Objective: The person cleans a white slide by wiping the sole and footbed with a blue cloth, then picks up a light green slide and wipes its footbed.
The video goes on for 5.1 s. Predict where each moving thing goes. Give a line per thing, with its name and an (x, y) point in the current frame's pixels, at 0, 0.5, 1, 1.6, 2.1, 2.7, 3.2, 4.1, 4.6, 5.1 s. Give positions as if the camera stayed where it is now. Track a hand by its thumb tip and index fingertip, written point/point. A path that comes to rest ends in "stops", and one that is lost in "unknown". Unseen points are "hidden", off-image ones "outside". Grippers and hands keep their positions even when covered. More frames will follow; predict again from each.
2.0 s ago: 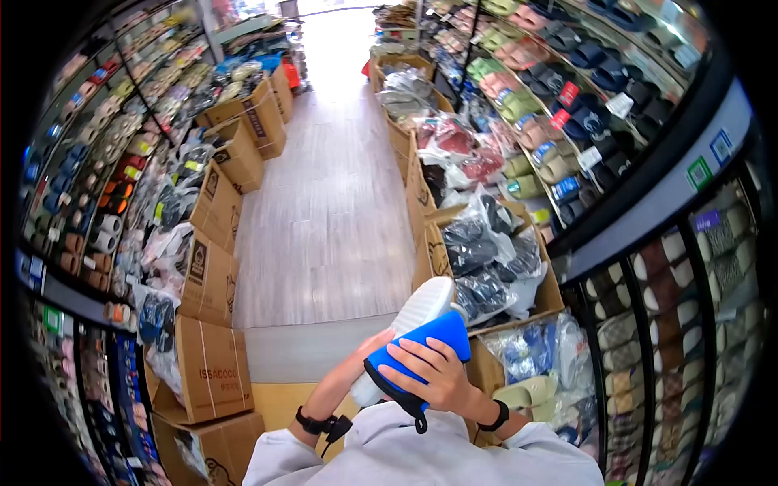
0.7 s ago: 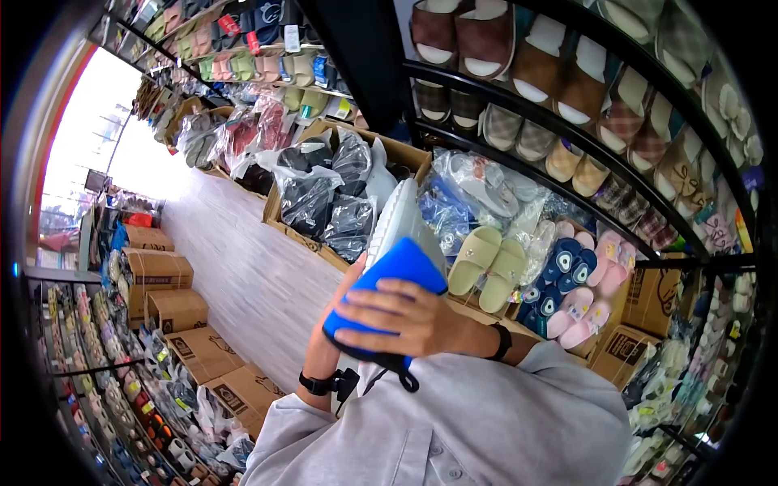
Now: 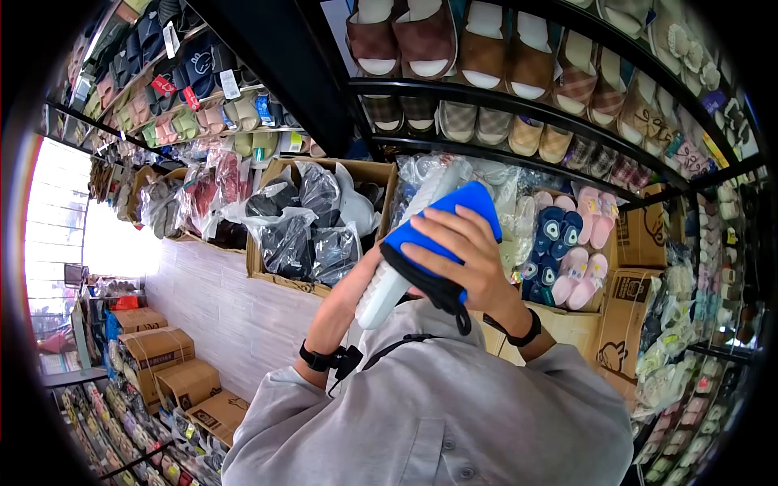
pale grey-white slide sandal: (407, 245) (403, 231) (417, 240) (419, 274) (431, 283) (430, 285) (430, 284) (429, 273) (431, 274) (439, 272)
blue cloth with black trim: (442, 243) (404, 254) (412, 272) (457, 281) (476, 291) (473, 301) (470, 302) (475, 285) (480, 280) (491, 282)
left hand: (387, 229)/(413, 236) (387, 214)/(408, 226) (396, 239)/(414, 239) (402, 260)/(422, 261) (415, 273)/(440, 274) (414, 273)/(436, 280) (412, 269)/(438, 280) (408, 261)/(429, 266) (411, 260)/(433, 266) (420, 263)/(438, 270)
right hand: (412, 283)/(402, 244) (376, 298)/(366, 264) (385, 310)/(370, 286) (422, 314)/(420, 284) (439, 319)/(445, 285) (431, 330)/(438, 299) (428, 335)/(431, 302) (440, 314)/(445, 279) (443, 309)/(450, 274) (452, 314)/(464, 273)

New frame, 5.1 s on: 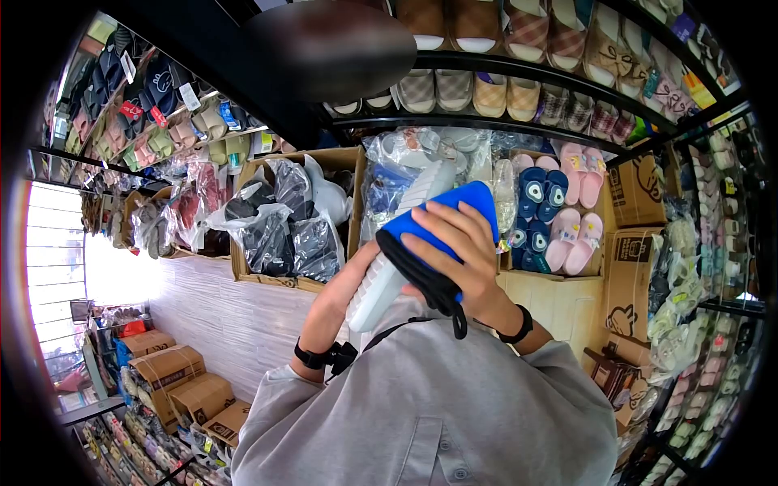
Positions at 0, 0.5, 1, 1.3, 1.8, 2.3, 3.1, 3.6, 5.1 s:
pale grey-white slide sandal: (399, 244) (407, 240) (401, 242) (407, 236) (404, 238) (399, 245) (386, 259) (384, 255) (400, 251)
blue cloth with black trim: (439, 242) (451, 231) (434, 241) (415, 265) (413, 273) (409, 268) (415, 246) (414, 238) (422, 245)
right hand: (400, 283)/(402, 234) (410, 271)/(414, 223) (402, 291)/(392, 249) (392, 300)/(370, 280) (393, 299)/(368, 288) (390, 295)/(366, 280) (380, 274)/(375, 230) (381, 273)/(373, 227) (389, 284)/(381, 244)

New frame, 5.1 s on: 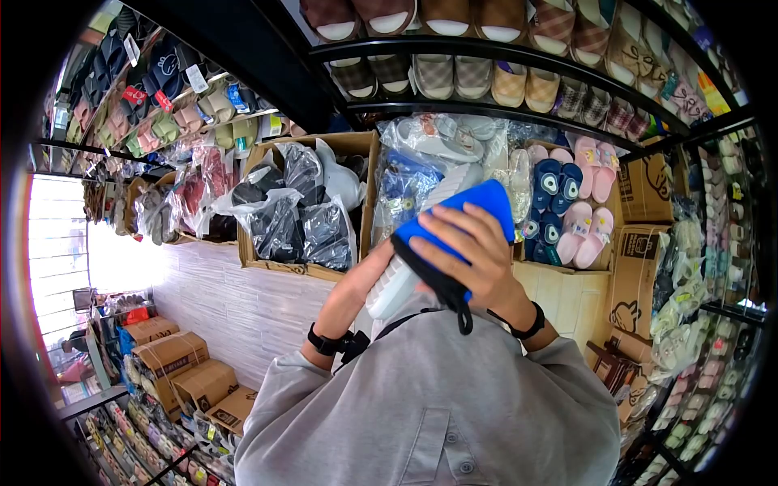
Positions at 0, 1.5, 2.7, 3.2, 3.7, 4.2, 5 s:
pale grey-white slide sandal: (422, 241) (419, 243) (416, 247) (437, 231) (453, 163) (447, 158) (459, 173)
blue cloth with black trim: (453, 237) (441, 255) (432, 267) (510, 216) (524, 244) (501, 268) (523, 209)
left hand: (404, 225)/(425, 232) (402, 227)/(425, 238) (404, 245)/(421, 247) (441, 205)/(449, 223) (432, 153)/(455, 182) (435, 157)/(449, 171) (435, 156)/(455, 195)
right hand: (417, 276)/(413, 235) (410, 306)/(396, 271) (404, 317)/(387, 284) (460, 241)/(482, 187) (508, 241)/(531, 219) (488, 263)/(510, 245) (506, 204)/(534, 187)

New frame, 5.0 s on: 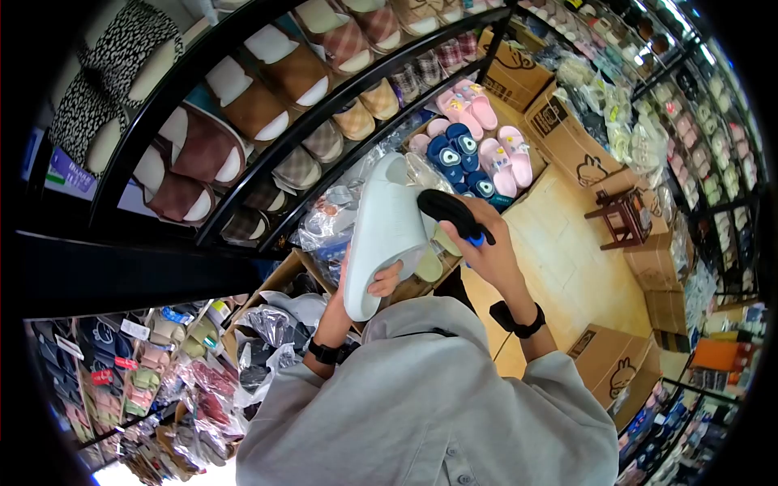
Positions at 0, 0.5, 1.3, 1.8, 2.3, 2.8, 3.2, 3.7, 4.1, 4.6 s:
pale grey-white slide sandal: (384, 231) (392, 232) (392, 242) (400, 238) (404, 239) (399, 232) (403, 227) (417, 226) (424, 222) (424, 218)
blue cloth with black trim: (455, 217) (442, 251) (434, 246) (428, 247) (441, 250) (458, 248) (463, 238) (467, 226) (472, 235) (468, 238)
left hand: (356, 236)/(398, 249) (365, 224)/(400, 245) (358, 229)/(398, 243) (372, 222)/(404, 231) (384, 220)/(413, 234) (369, 224)/(401, 257) (372, 219)/(408, 251) (363, 234)/(414, 237) (409, 266)/(410, 244) (410, 247)/(410, 223)
right hand: (440, 226)/(447, 193) (413, 278)/(414, 239) (399, 276)/(394, 238) (405, 279)/(382, 258) (406, 285)/(401, 250) (427, 267)/(457, 215) (441, 243)/(458, 214) (460, 225)/(459, 197) (454, 246)/(447, 219) (453, 255)/(438, 231)

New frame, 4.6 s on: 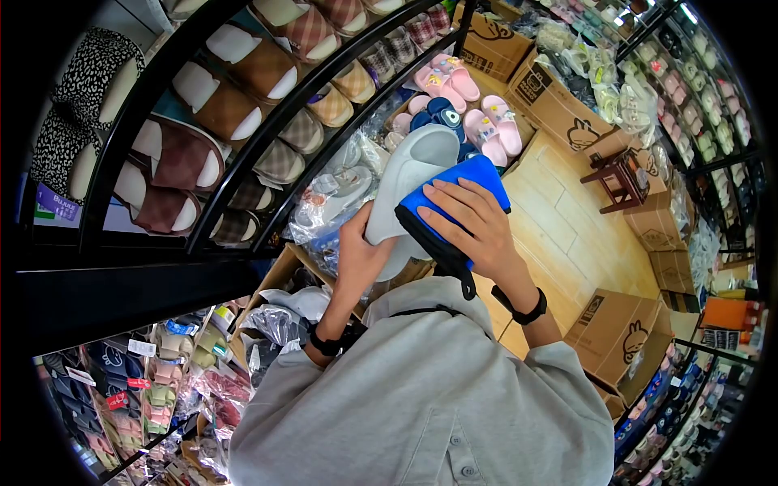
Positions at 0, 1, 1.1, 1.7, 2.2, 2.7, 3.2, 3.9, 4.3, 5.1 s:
blue cloth with black trim: (453, 209) (447, 217) (440, 226) (438, 228) (441, 227) (436, 225) (436, 226) (436, 229) stops
right hand: (440, 229)/(420, 204) (410, 238)/(407, 198) (416, 246)/(397, 219) (417, 250)/(394, 223) (421, 248)/(398, 219) (420, 251)/(389, 226) (420, 252)/(391, 223) (417, 254)/(393, 223) (419, 258)/(393, 225) (416, 261)/(393, 224)

